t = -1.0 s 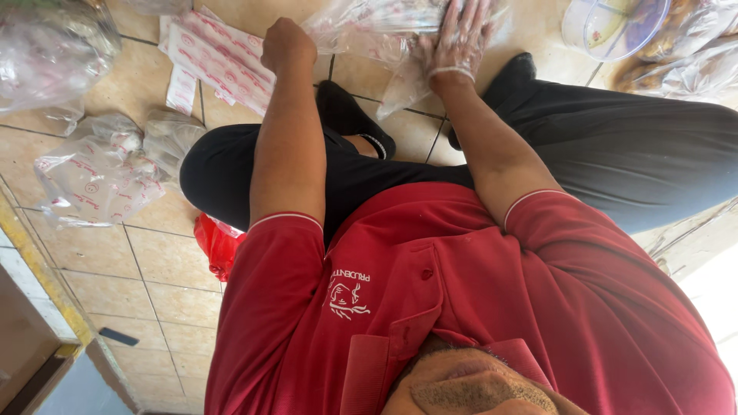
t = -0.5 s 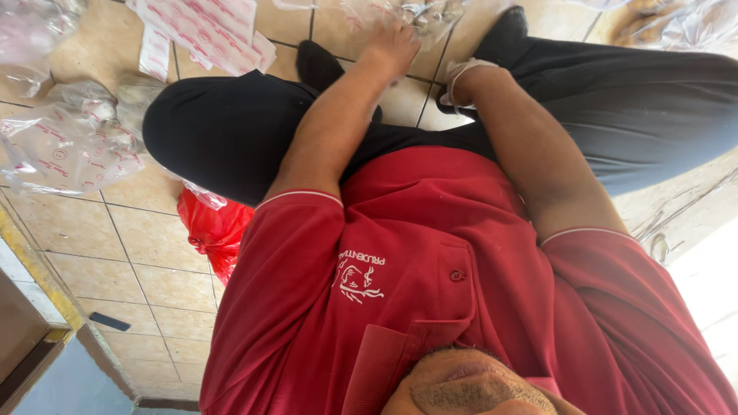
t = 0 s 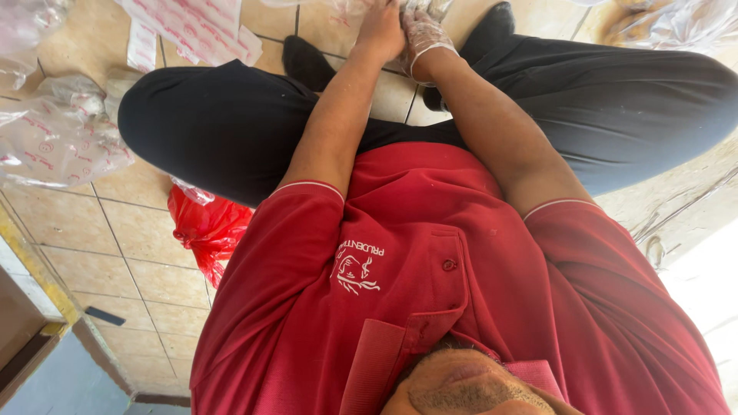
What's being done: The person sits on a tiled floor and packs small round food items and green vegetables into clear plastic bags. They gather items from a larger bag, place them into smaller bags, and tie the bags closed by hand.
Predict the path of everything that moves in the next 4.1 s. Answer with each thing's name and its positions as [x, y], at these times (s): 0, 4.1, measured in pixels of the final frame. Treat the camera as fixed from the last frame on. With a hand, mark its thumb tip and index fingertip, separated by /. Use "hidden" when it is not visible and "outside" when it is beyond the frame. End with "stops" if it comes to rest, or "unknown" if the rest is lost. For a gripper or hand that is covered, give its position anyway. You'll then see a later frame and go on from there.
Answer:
clear bag of small round brown food items: [398, 14] outside
left hand: [404, 24]/[406, 3] [394, 2]/outside
right hand: [394, 58]/[404, 3] outside

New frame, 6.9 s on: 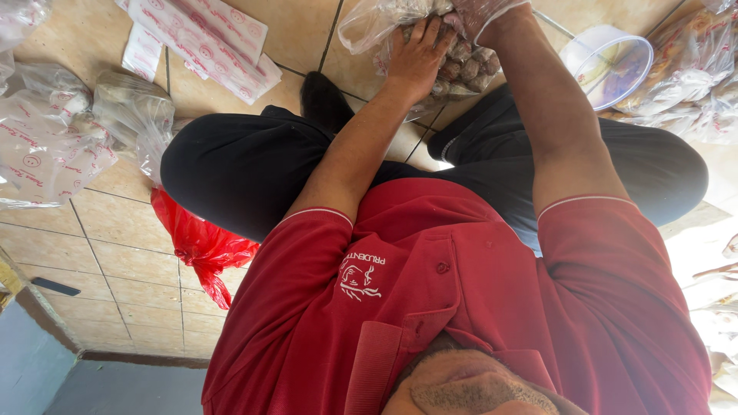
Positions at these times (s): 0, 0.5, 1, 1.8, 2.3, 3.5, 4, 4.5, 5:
clear bag of small round brown food items: [444, 52] [441, 52] [422, 70] [451, 70] [489, 128] [414, 51] [421, 52] [419, 62] [424, 44]
left hand: [435, 57]/[455, 24] [431, 61]/[447, 35] [403, 63]/[418, 41] [384, 71]/[371, 59] [419, 90]/[434, 80] [444, 36]/outside [393, 27]/[382, 22] [465, 70]/[461, 74] [417, 2]/[435, 16]

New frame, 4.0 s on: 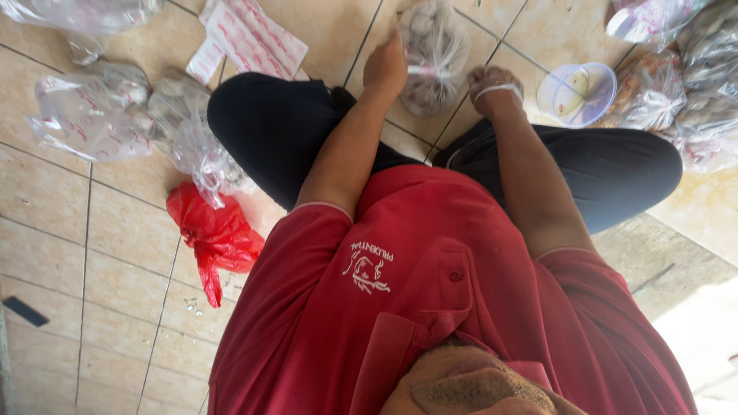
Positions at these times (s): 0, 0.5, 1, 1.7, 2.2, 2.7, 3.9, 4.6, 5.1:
clear bag of small round brown food items: [432, 55] [434, 47] [435, 43] [428, 42] [430, 52] [426, 48] outside stops
left hand: [411, 42]/[402, 40] [468, 63]/[464, 72] [430, 14]/[443, 30] [436, 61]/[458, 24] [436, 65]/[438, 54] [440, 52]/[444, 48] [514, 86]/[520, 56] outside unknown
right hand: [472, 80]/[471, 80] [463, 57]/[457, 52] [439, 64]/[436, 71] [437, 66]/[439, 68] [468, 51]/[496, 25] [604, 45]/[624, 8] [526, 20]/outside outside [526, 14]/outside

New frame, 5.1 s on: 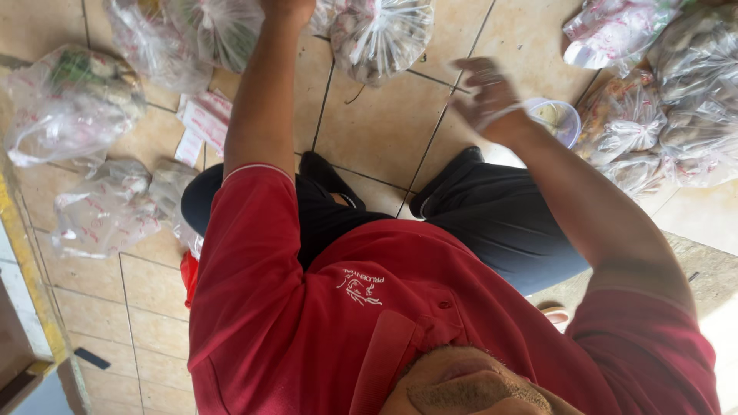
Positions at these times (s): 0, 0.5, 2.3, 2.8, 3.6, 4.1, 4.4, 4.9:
clear bag of small round brown food items: [381, 35] [386, 32] [446, 105] [446, 105] [446, 105] hidden hidden hidden
tied clear bag of orange-brown food: hidden [304, 11] [346, 89] stops
pink-printed plastic bag with green vegetables: [617, 29] [617, 29] hidden outside [432, 113] [427, 113] [423, 119] [418, 119]
right hand: [454, 91]/[458, 55] [387, 38]/[374, 16] unknown

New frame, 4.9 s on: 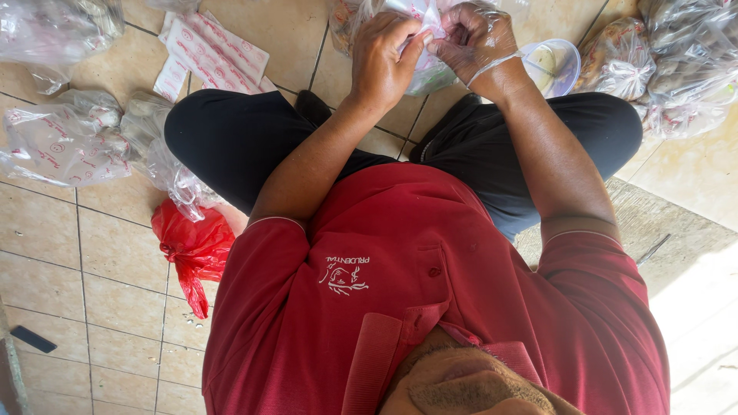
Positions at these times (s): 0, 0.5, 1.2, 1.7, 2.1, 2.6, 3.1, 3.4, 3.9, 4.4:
pink-printed plastic bag with green vegetables: [427, 41] [423, 44] [418, 54] [415, 52] [417, 54] [414, 54] [419, 49] [417, 54] [415, 69] [408, 57]
left hand: [427, 34]/[417, 33] [412, 40]/[414, 30] [415, 41]/[407, 11] [415, 44]/[403, 41] [414, 41]/[404, 41] [406, 32]/[394, 22] [418, 50]/[420, 50] [419, 49]/[414, 48] [418, 38]/[417, 45] [361, 5]/[362, 27]
right hand: [431, 47]/[445, 31] [427, 40]/[436, 32] [424, 53]/[434, 36] [423, 55]/[433, 28] [420, 57]/[431, 31] [424, 55]/[431, 29] [426, 51]/[433, 29] [425, 55]/[433, 30] [411, 71]/[426, 40] [438, 38]/[450, 31]

